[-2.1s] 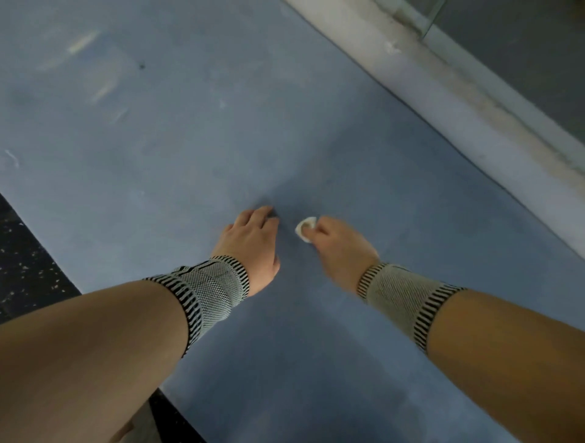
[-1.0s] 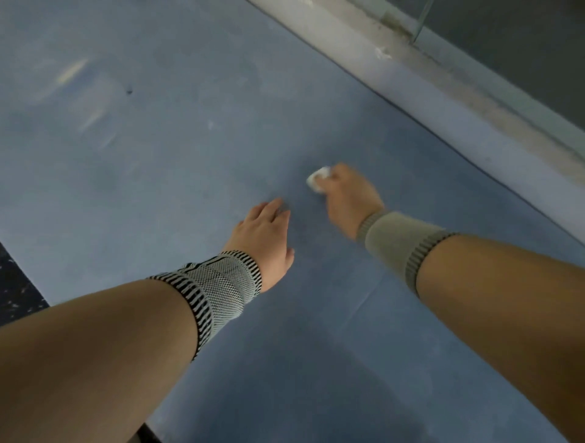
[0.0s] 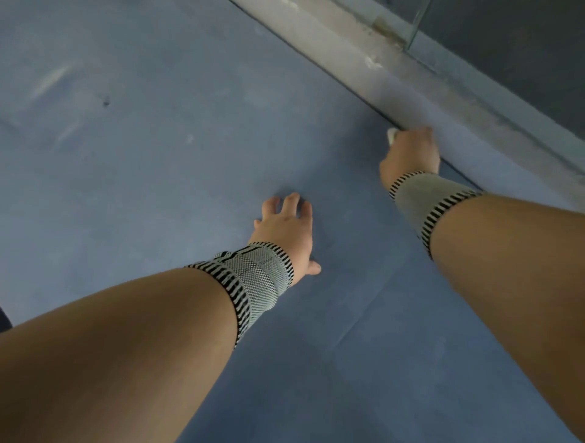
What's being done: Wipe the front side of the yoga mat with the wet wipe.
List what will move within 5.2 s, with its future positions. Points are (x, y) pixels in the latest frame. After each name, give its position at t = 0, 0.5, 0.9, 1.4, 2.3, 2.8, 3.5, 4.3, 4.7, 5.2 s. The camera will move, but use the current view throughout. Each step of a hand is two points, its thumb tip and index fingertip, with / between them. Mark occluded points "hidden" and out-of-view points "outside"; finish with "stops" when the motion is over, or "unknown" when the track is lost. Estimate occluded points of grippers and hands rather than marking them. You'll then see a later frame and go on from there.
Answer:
white wet wipe: (392, 136) (419, 170) (370, 200) (268, 294) (248, 231) (243, 227) (246, 220) (256, 219) (263, 212) (277, 229)
left hand: (320, 266)/(304, 200) (320, 264)/(305, 198) (320, 265)/(307, 197) (254, 230)/(272, 205) (253, 220)/(247, 219) (239, 217)/(237, 217) (231, 208)/(239, 212) (246, 190)/(249, 206) (246, 224)/(248, 217) (239, 202)/(238, 205)
right hand: (401, 150)/(399, 132) (409, 186)/(407, 174) (377, 218)/(372, 206) (279, 303)/(259, 289) (243, 225)/(250, 228) (254, 227)/(256, 231) (259, 231)/(257, 236) (269, 227)/(270, 223) (272, 220)/(272, 216) (291, 219)/(287, 214)

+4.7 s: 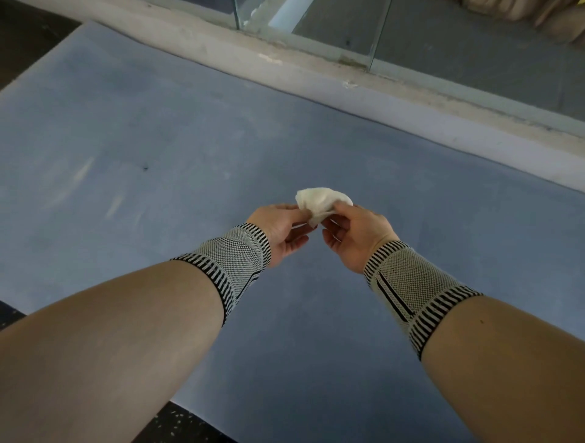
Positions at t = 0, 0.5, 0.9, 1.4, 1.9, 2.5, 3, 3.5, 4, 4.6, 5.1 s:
white wet wipe: (321, 202) (336, 211) (308, 218) (292, 245) (247, 301) (232, 402) (226, 426) (180, 390) (188, 354) (190, 346) (256, 245)
left hand: (310, 215)/(309, 210) (298, 202)/(299, 204) (307, 209)/(302, 208) (248, 254)/(255, 235) (206, 359)/(210, 315) (153, 407)/(176, 353) (140, 408)/(165, 352) (137, 388)/(167, 328) (145, 354)/(172, 314) (159, 334)/(185, 297) (192, 304)/(215, 271)
right hand: (331, 204)/(328, 203) (345, 199)/(341, 196) (329, 204)/(331, 206) (289, 263)/(286, 263) (252, 302)/(246, 319) (236, 410)/(246, 418) (236, 413)/(235, 420) (182, 383)/(193, 389) (198, 346)/(200, 349) (191, 352)/(194, 349) (254, 256)/(259, 256)

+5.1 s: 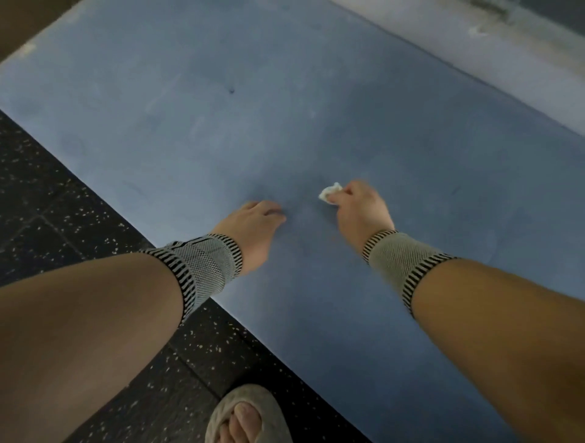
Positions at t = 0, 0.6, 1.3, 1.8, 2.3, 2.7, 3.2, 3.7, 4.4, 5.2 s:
white wet wipe: (330, 193) (296, 267) (348, 269) (341, 208) (357, 143) (343, 162) (383, 185) (423, 137) (453, 107) (431, 75)
left hand: (261, 235)/(285, 209) (285, 217)/(311, 196) (305, 217)/(319, 203) (300, 199)/(315, 167) (292, 193)/(314, 158) (305, 190)/(321, 156) (325, 179)/(327, 164) (319, 166)/(333, 148) (354, 153)/(353, 121) (349, 144)/(356, 123)
right hand: (326, 203)/(330, 205) (313, 279)/(292, 278) (341, 287)/(341, 275) (341, 219)/(338, 226) (350, 158)/(346, 162) (344, 177)/(338, 178) (387, 191)/(386, 195) (426, 149)/(417, 142) (457, 120)/(455, 106) (434, 88)/(433, 90)

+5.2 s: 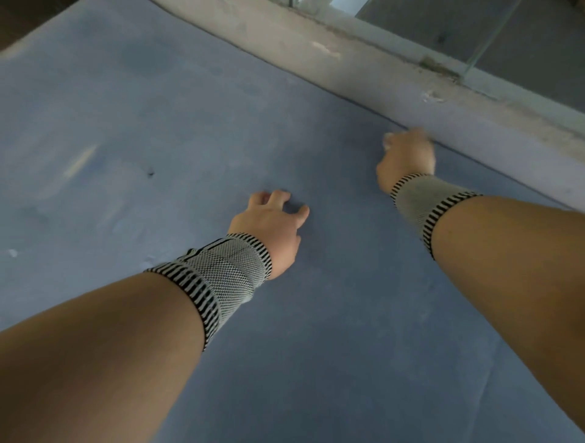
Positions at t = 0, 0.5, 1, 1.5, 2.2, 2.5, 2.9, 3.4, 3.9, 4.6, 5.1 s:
white wet wipe: (388, 141) (381, 124) (342, 125) (332, 143) (325, 196) (320, 208) (332, 155) (288, 216) (321, 182) (257, 246) (299, 215)
left hand: (298, 231)/(306, 202) (299, 233)/(306, 202) (298, 232)/(305, 202) (298, 232)/(307, 201) (299, 230)/(307, 200) (298, 231)/(307, 199) (298, 231)/(305, 198) (261, 252)/(249, 212) (259, 308)/(244, 219) (256, 307)/(245, 221) (220, 360)/(182, 290)
right hand: (393, 156)/(391, 156) (385, 137)/(387, 133) (365, 132)/(353, 135) (350, 153)/(333, 144) (343, 211)/(324, 199) (323, 224)/(326, 220) (351, 168)/(329, 149) (302, 238)/(290, 234) (329, 198)/(321, 179) (257, 270)/(244, 266) (309, 230)/(295, 217)

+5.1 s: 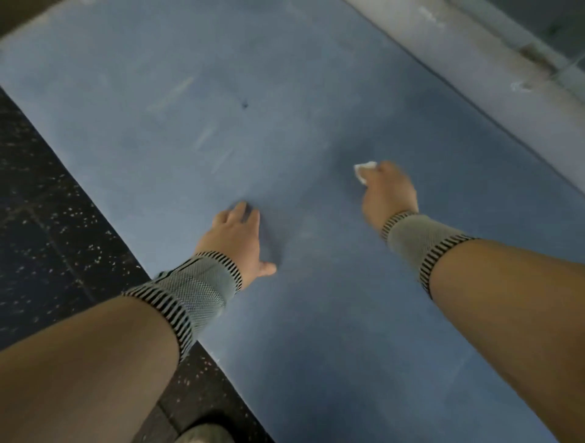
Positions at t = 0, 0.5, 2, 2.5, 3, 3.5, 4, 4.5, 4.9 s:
white wet wipe: (364, 171) (285, 210) (220, 261) (244, 239) (214, 258) (224, 353) (256, 293) (278, 233) (227, 229)
left hand: (278, 266)/(255, 208) (272, 279)/(236, 218) (208, 300)/(186, 251) (169, 308)/(167, 273) (156, 330)/(157, 282) (176, 339)/(176, 293) (189, 335)/(196, 285) (170, 308)/(158, 264) (144, 307)/(135, 253)
right hand: (370, 185)/(358, 172) (295, 232)/(284, 220) (236, 278)/(218, 261) (251, 256)/(241, 242) (215, 279)/(207, 267) (249, 361)/(224, 354) (244, 315)/(262, 315) (278, 243)/(286, 246) (226, 232)/(236, 249)

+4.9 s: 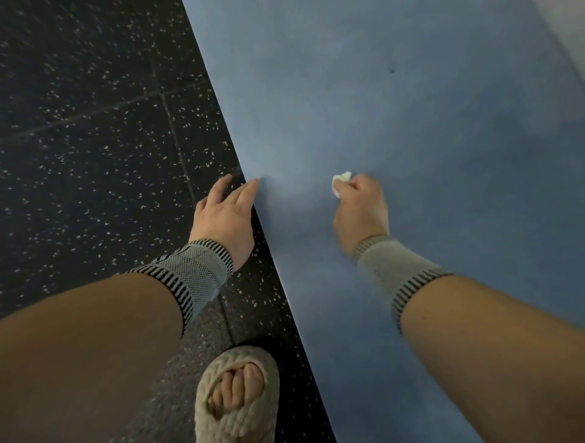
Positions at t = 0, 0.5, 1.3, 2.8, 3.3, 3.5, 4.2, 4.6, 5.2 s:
white wet wipe: (341, 181) (308, 169) (367, 143) (410, 182) (372, 166) (412, 143) (392, 134) (395, 144) (469, 186)
left hand: (238, 222)/(248, 170) (239, 214)/(250, 163) (292, 199)/(277, 160) (359, 187)/(355, 147) (365, 190)/(358, 149) (362, 191)/(355, 148) (390, 135)/(386, 136) (395, 143)/(381, 143) (457, 187)/(450, 189)
right hand: (338, 183)/(342, 202) (306, 187)/(300, 186) (361, 167)/(356, 155) (418, 205)/(408, 191) (377, 180)/(370, 182) (416, 157)/(408, 154) (487, 193)/(505, 179) (484, 196)/(503, 182) (483, 199)/(507, 186)

